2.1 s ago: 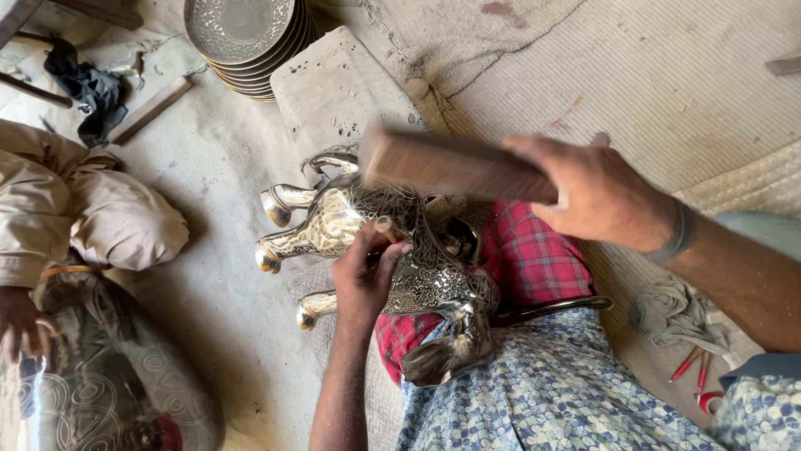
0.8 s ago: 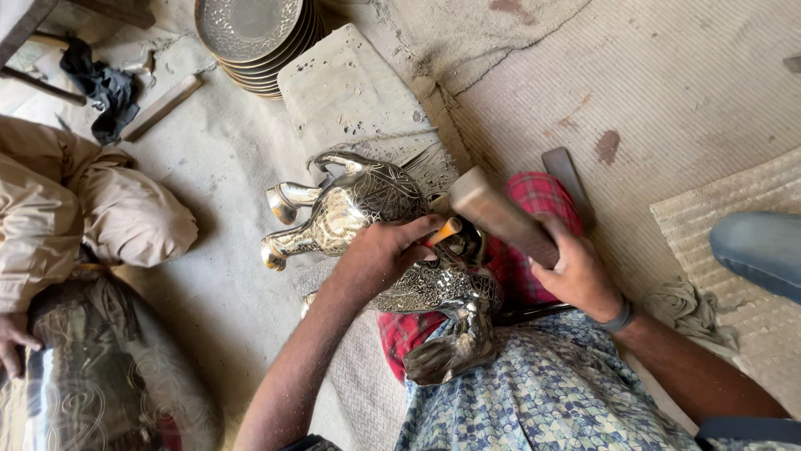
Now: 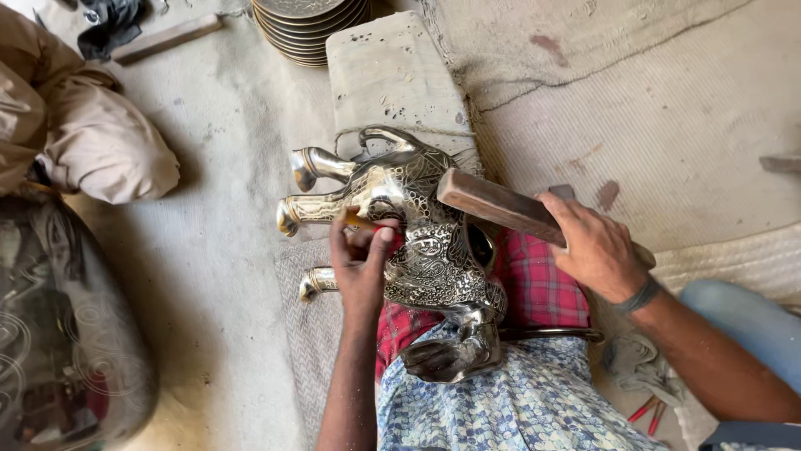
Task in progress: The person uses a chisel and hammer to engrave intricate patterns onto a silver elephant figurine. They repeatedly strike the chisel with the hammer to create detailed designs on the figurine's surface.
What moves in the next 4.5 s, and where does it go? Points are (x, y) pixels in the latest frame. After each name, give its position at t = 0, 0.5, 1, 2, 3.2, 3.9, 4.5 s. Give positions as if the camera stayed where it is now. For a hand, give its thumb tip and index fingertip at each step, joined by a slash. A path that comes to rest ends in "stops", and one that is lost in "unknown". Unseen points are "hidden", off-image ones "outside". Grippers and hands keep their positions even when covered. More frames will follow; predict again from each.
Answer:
small orange-handled chisel: (365, 224) (377, 226) (385, 222) (381, 226) hidden hidden hidden
wooden bar mallet: (526, 215) (485, 140) (445, 136) (429, 151) (410, 219) (505, 208) (498, 236)
left hand: (384, 233)/(352, 208) (394, 236)/(374, 208) (401, 235)/(371, 203) (403, 237)/(381, 211) (394, 248)/(390, 243) (402, 250)/(391, 247) (412, 258)/(400, 252)
right hand: (553, 246)/(547, 193) (518, 138)/(458, 124) (507, 151)/(441, 101) (494, 167)/(439, 115) (460, 230)/(385, 175) (480, 204)/(437, 174) (475, 231)/(436, 209)

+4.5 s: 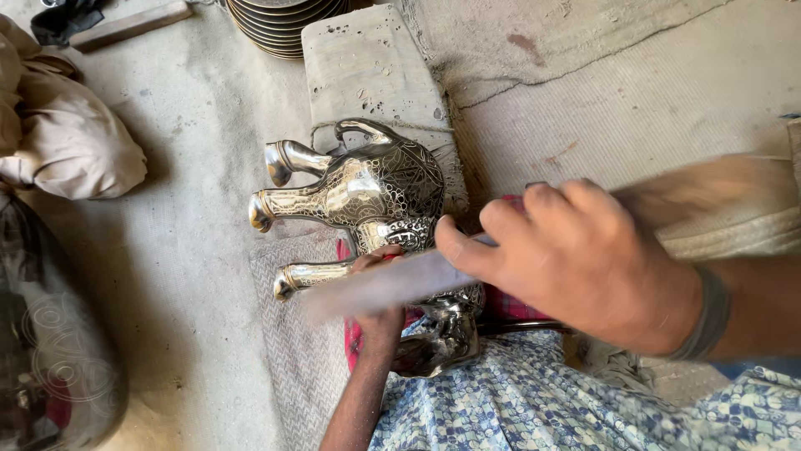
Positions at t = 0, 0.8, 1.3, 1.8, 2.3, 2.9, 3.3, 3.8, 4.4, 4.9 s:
small orange-handled chisel: hidden (383, 286) (418, 260) (456, 230) (457, 247) (457, 246) (456, 243) (457, 238) (450, 235) (440, 239)
wooden bar mallet: (513, 244) (491, 302) (522, 217) (527, 249) (516, 257) (522, 263) (522, 263) (566, 243) (571, 241) (519, 255)
left hand: (401, 265)/(388, 259) (401, 282)/(393, 268) (355, 217)/(345, 210) (446, 246)/(472, 220) (447, 260)/(480, 241) (446, 256)/(479, 239) (441, 254)/(470, 233) (447, 255)/(478, 228) (438, 248)/(469, 225) (426, 252)/(454, 228)
right hand: (488, 239)/(452, 216) (496, 275)/(457, 260) (538, 250)/(550, 198) (521, 289)/(538, 254) (526, 284)/(542, 252) (535, 296)/(551, 262) (539, 299)/(553, 264) (535, 293)/(550, 269) (539, 284)/(555, 257) (546, 293)/(558, 254)

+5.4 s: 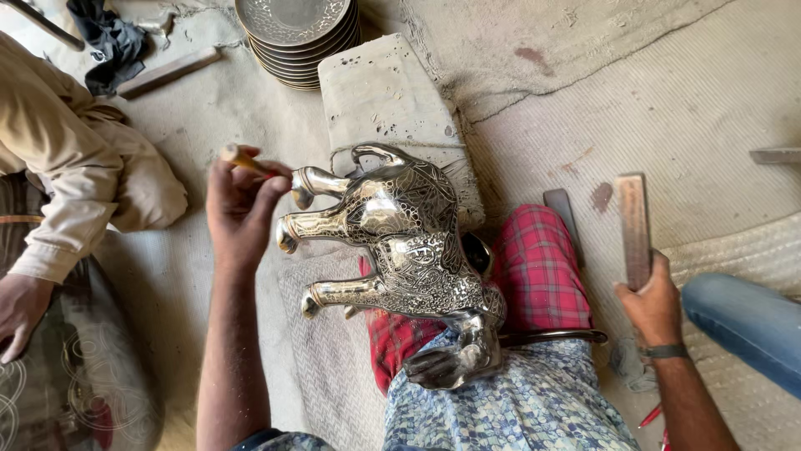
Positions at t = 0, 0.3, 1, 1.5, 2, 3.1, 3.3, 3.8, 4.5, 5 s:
engraved silver elephant figurine: (408, 243) (408, 243) (423, 235) (428, 231) (440, 236) (434, 222) (461, 233) (446, 232) (393, 188) (390, 192)
small orange-handled chisel: (250, 163) (245, 167) (267, 172) (266, 198) (301, 211) (270, 198) (302, 256) (258, 211) (205, 189) (204, 189)
wooden bar mallet: (636, 238) (621, 314) hidden hidden hidden hidden hidden hidden hidden hidden
left hand: (280, 181)/(257, 152) (253, 178)/(245, 158) (275, 181)/(270, 167) (280, 212)/(270, 194) (308, 225)/(300, 203) (276, 204)/(270, 189) (297, 262)/(299, 238) (269, 221)/(256, 199) (220, 198)/(209, 186) (219, 196)/(211, 184)
right hand: (615, 281)/(648, 247) (608, 332)/(632, 303) (582, 276)/(588, 281) (532, 238)/(537, 243) (612, 295)/(618, 285) (466, 340)/(463, 335) (553, 346)/(551, 327) (550, 272)/(536, 298) (502, 179)/(509, 206) (517, 319)/(514, 307)

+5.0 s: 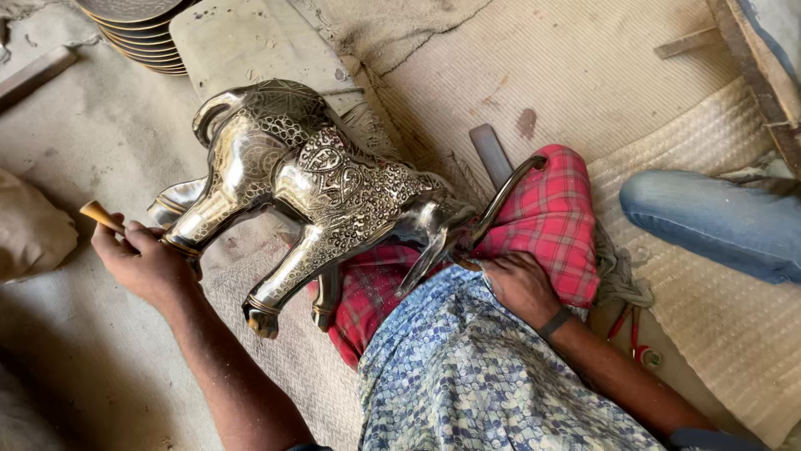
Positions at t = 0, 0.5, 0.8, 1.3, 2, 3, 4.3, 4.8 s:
engraved silver elephant figurine: (319, 175) (324, 182) (344, 203) (355, 212) (374, 200) stops
small orange-handled chisel: (108, 222) (109, 229) (113, 235) (158, 253) (341, 164) (385, 157) stops
wooden bar mallet: hidden hidden hidden hidden (582, 249) (444, 103) (452, 107) (452, 123)
left hand: (129, 225)/(116, 214) (131, 234)/(118, 222) (141, 244)/(117, 228) (174, 258)/(138, 238) (363, 186)/(337, 142) (395, 183)/(379, 146) stops
right hand: (486, 271)/(481, 261) (476, 291)/(474, 271) (451, 280)/(443, 273) (464, 294)/(459, 292) (572, 267)/(587, 255) (490, 170)/(471, 121) (494, 172)/(494, 108) (501, 180)/(482, 122)

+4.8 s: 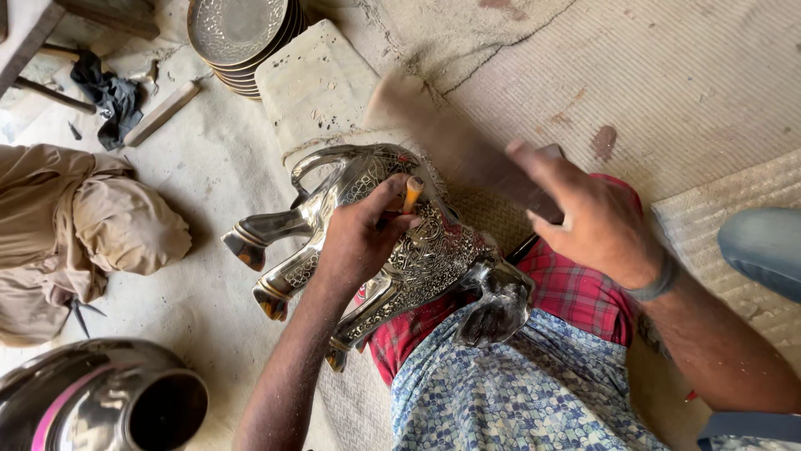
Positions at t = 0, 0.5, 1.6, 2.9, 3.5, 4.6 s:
small orange-handled chisel: (411, 198) (398, 203) (402, 208) (407, 217) (373, 222) hidden
wooden bar mallet: (482, 157) (493, 186) (485, 179) (483, 193) (486, 202) (444, 196)
left hand: (416, 224)/(404, 183) (408, 232)/(389, 192) (412, 232)/(397, 191) (414, 239)/(405, 200) (392, 230)/(368, 208) (391, 231)/(364, 205)
right hand: (539, 216)/(513, 156) (539, 232)/(527, 161) (544, 219)/(527, 165) (539, 242)/(540, 173) (534, 252)/(514, 187) (535, 194)/(468, 172)

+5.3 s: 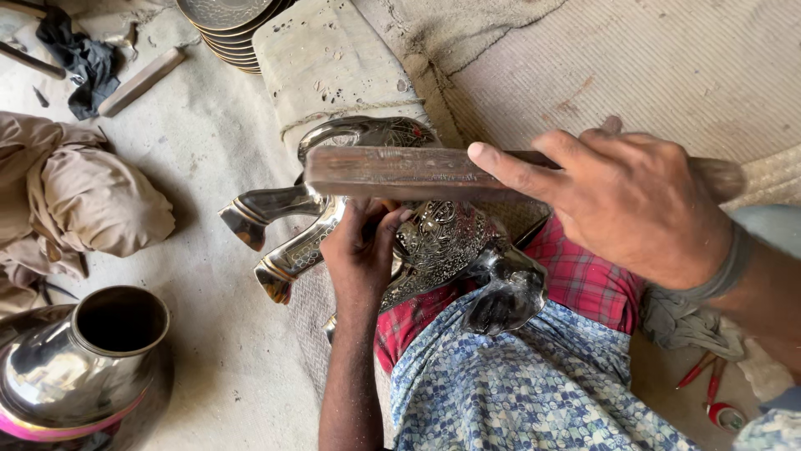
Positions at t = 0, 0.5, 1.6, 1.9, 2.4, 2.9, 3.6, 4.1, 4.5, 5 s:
small orange-handled chisel: (389, 205) (378, 199) (383, 201) (384, 202) (390, 212) (384, 209) (387, 209) (378, 208) (371, 207) (394, 199)
wooden bar mallet: (482, 175) (430, 115) (455, 125) (481, 106) (516, 177) (510, 180) (504, 175) (514, 217) (501, 200) (509, 177)
left hand: (398, 215)/(379, 191) (395, 215)/(369, 187) (399, 216)/(370, 184) (396, 221)/(378, 195) (397, 222)/(378, 190) (399, 222)/(384, 192) (401, 223)/(388, 193) (397, 224)/(389, 196) (395, 213)/(366, 198) (406, 210)/(387, 177)
right hand: (539, 176)/(477, 149) (521, 173)/(493, 118) (523, 188)/(506, 118) (561, 175)/(509, 145) (567, 197)/(552, 134) (582, 196)/(559, 150) (572, 211)/(564, 157) (599, 213)/(567, 179) (552, 241)/(540, 182) (550, 216)/(557, 165)

